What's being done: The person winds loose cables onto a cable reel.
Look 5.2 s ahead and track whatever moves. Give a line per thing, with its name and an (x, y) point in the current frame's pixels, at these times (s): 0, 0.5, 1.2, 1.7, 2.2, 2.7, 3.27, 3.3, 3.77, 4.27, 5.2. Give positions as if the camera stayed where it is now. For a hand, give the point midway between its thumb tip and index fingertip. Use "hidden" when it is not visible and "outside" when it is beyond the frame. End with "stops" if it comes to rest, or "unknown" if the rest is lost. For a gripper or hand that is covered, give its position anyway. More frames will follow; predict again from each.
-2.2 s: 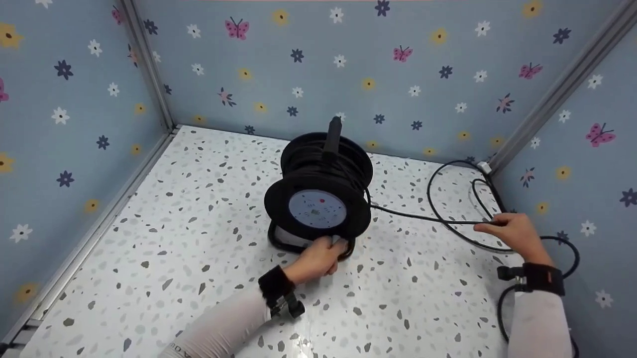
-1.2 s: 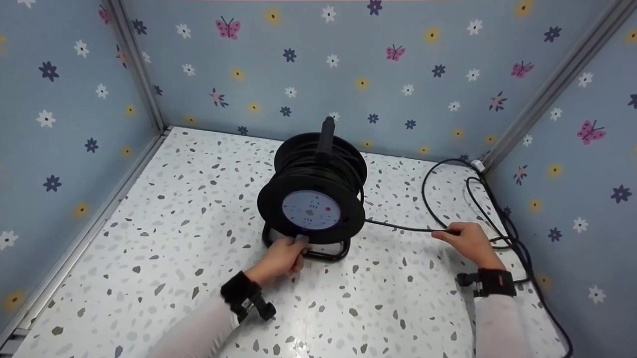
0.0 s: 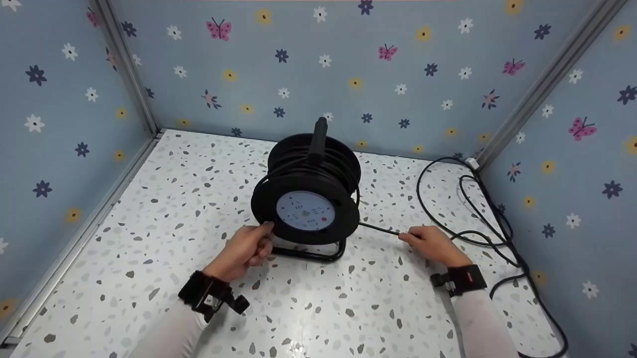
black power cable with white plug: (464, 232) (465, 232) (468, 233) (464, 231) (463, 228) (460, 226) (462, 218) (463, 218) (462, 216) (453, 218) (458, 198)
left hand: (267, 227) (258, 215) (261, 196) (278, 187) (290, 187) (288, 188) (293, 191) stops
right hand: (399, 236) (386, 237) (359, 232) (342, 229) (339, 231) (369, 224) (396, 219) (397, 219) (402, 224) (451, 221) (486, 177)

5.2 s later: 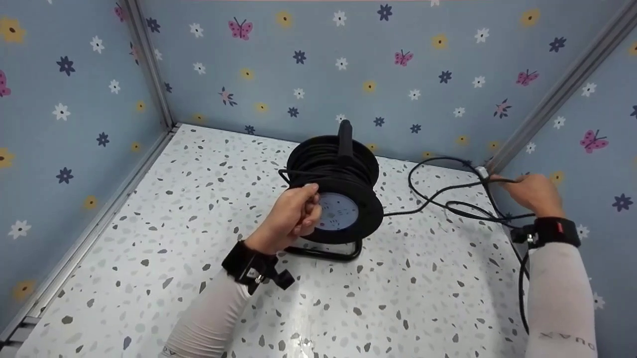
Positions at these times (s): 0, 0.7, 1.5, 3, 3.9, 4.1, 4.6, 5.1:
black power cable with white plug: (468, 204) (466, 198) (466, 183) (467, 191) (469, 202) (472, 211) (476, 212) (471, 214)
left hand: (310, 190) (311, 191) (311, 191) (376, 218) (361, 242) (352, 246) (333, 247) (320, 246)
right hand: (496, 185) (494, 152) (519, 118) (463, 191) (423, 210) (415, 212) (394, 217) (386, 218)

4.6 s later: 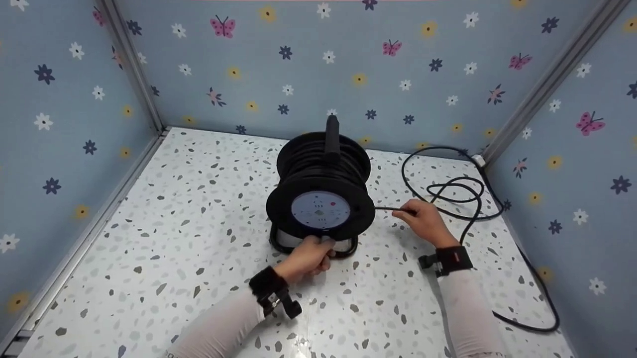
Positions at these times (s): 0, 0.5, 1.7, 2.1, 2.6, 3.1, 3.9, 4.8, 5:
black power cable with white plug: (472, 202) (467, 204) (469, 177) (467, 199) (463, 215) stops
left hand: (328, 245) (315, 244) (302, 240) (294, 235) (284, 229) (274, 216) (281, 194) (306, 187) (313, 187)
right hand: (389, 211) (381, 212) (487, 176) (476, 203) (464, 217) (444, 217) (412, 218) (397, 220) (394, 220)

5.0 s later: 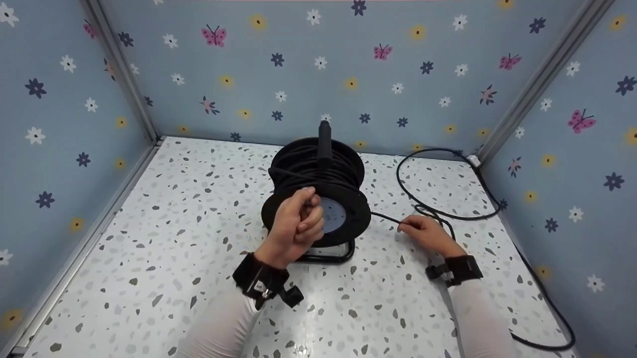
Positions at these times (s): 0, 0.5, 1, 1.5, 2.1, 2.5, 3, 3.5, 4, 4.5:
black power cable with white plug: (456, 217) (456, 217) (455, 217) (455, 218) (446, 173) (448, 200) (447, 196) (452, 193) (452, 192) (436, 208)
left hand: (307, 193) (330, 195) (360, 209) (366, 221) (366, 226) (360, 234) (352, 243) (349, 244) (334, 249) (310, 249)
right hand: (391, 223) (384, 226) (382, 228) (382, 230) (458, 167) (453, 203) (450, 200) (462, 196) (460, 196) (433, 215)

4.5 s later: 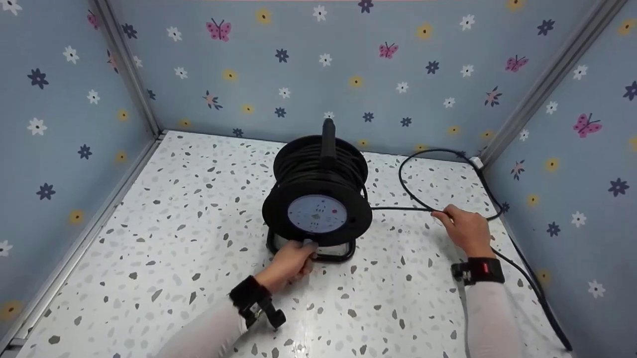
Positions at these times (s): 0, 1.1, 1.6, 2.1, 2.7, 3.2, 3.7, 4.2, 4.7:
black power cable with white plug: (438, 210) (456, 219) stops
left hand: (310, 248) (292, 241) (288, 238) (280, 232) (272, 220) (275, 205) (294, 197) (321, 195) (343, 200)
right hand: (434, 216) (414, 223) (410, 224) (396, 226) (380, 226) (359, 225) (357, 231) (346, 223) (352, 224)

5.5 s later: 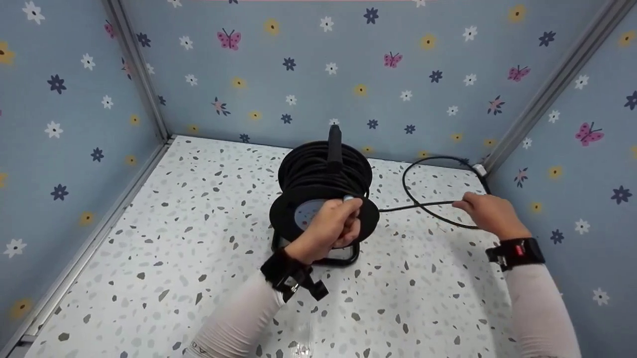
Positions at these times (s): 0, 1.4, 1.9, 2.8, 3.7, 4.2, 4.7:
black power cable with white plug: (450, 203) (461, 195) (460, 201) (450, 217) stops
left hand: (352, 206) (361, 244) (345, 252) (312, 251) (294, 240) (283, 231) (278, 207)
right hand: (453, 203) (505, 195) (480, 207) (445, 223) (425, 224) (418, 226) (419, 226)

